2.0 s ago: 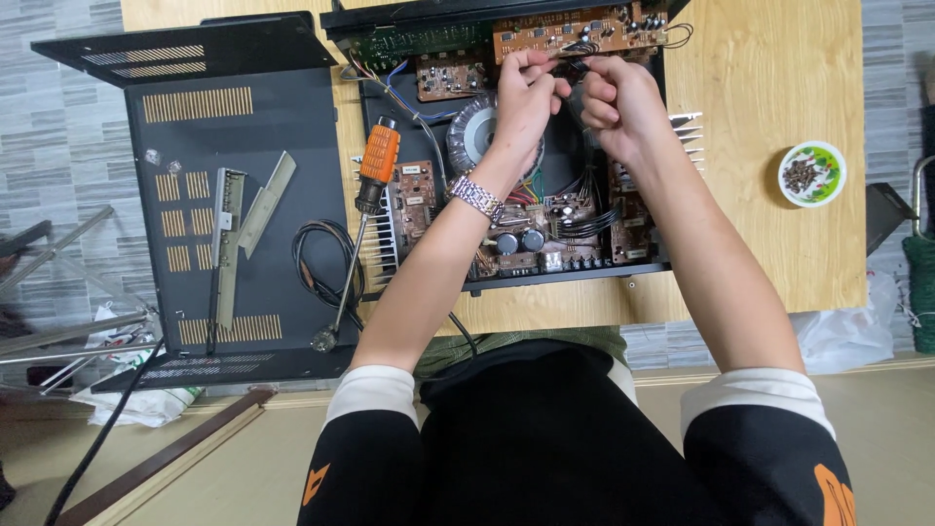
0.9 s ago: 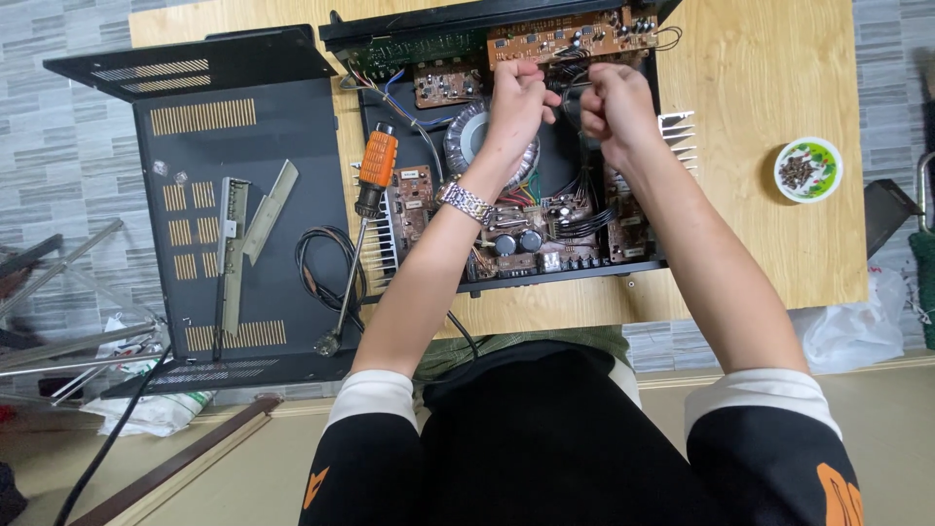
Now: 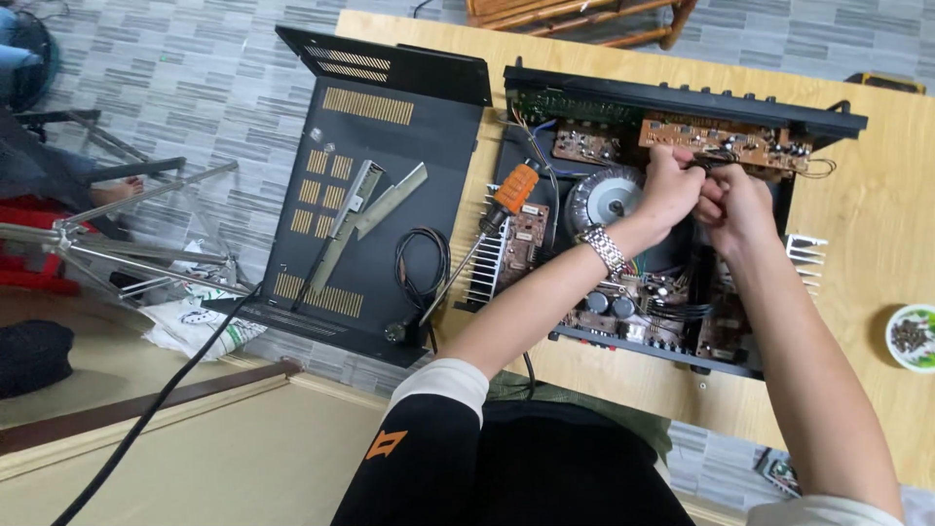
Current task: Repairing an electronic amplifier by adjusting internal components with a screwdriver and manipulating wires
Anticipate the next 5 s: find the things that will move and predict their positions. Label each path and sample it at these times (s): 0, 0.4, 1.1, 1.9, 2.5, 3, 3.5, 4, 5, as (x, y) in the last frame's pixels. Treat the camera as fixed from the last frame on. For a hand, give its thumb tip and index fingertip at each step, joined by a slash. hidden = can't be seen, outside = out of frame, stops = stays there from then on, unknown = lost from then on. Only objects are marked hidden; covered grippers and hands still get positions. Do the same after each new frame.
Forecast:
left hand: (694, 170)/(685, 157) (693, 174)/(689, 158) (678, 178)/(686, 160) (683, 179)/(693, 161) (685, 180)/(697, 159) (681, 178)/(695, 159) (680, 178)/(695, 159) (690, 179)/(701, 157) (676, 187)/(688, 155)
right hand: (708, 174)/(735, 188) (714, 171)/(737, 187) (720, 171)/(736, 187) (719, 170)/(729, 185) (719, 170)/(740, 187) (717, 167)/(724, 183) (717, 168)/(733, 186) (719, 168)/(727, 181) (700, 162)/(688, 172)

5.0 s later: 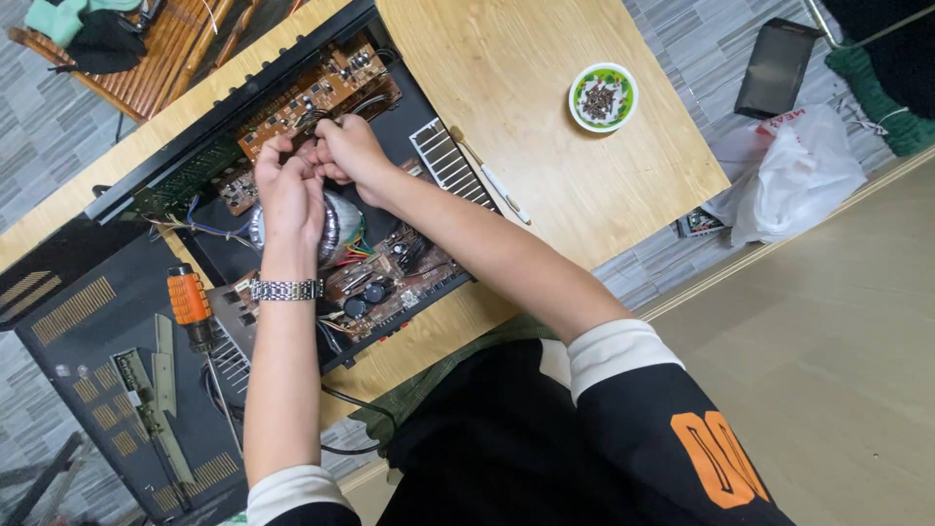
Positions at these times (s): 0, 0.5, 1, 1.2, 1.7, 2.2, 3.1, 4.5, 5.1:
left hand: (316, 168)/(291, 139) (321, 156)/(297, 140) (321, 153)/(305, 132) (319, 154)/(302, 132) (320, 155)/(302, 133) (318, 154)/(300, 131) (316, 152)/(299, 133) (325, 162)/(310, 141) (249, 242)/(245, 231)
right hand: (314, 130)/(316, 145) (321, 132)/(326, 140) (323, 132)/(346, 138) (322, 132)/(343, 139) (315, 128)/(336, 140) (319, 127)/(337, 136) (303, 130)/(326, 144) (317, 141)/(338, 143) (294, 211)/(296, 206)

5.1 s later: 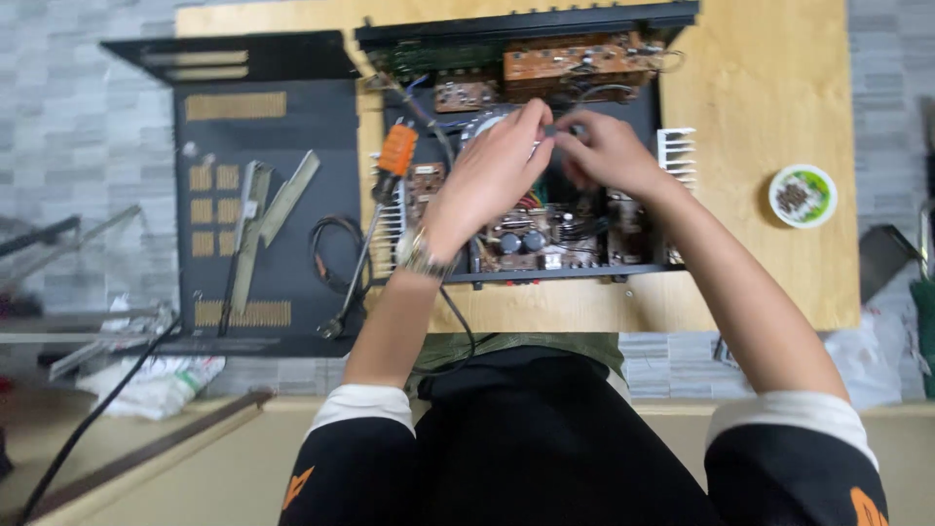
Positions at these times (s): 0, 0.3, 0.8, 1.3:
orange-handled screwdriver: (384, 187) (394, 191) (305, 164) (329, 189)
left hand: (545, 143)/(540, 132) (421, 186)/(377, 150) (323, 142)/(304, 131) (350, 164)/(330, 153)
right hand: (560, 142)/(554, 139) (679, 192)/(690, 215) (746, 239)/(743, 243) (698, 230)/(716, 228)

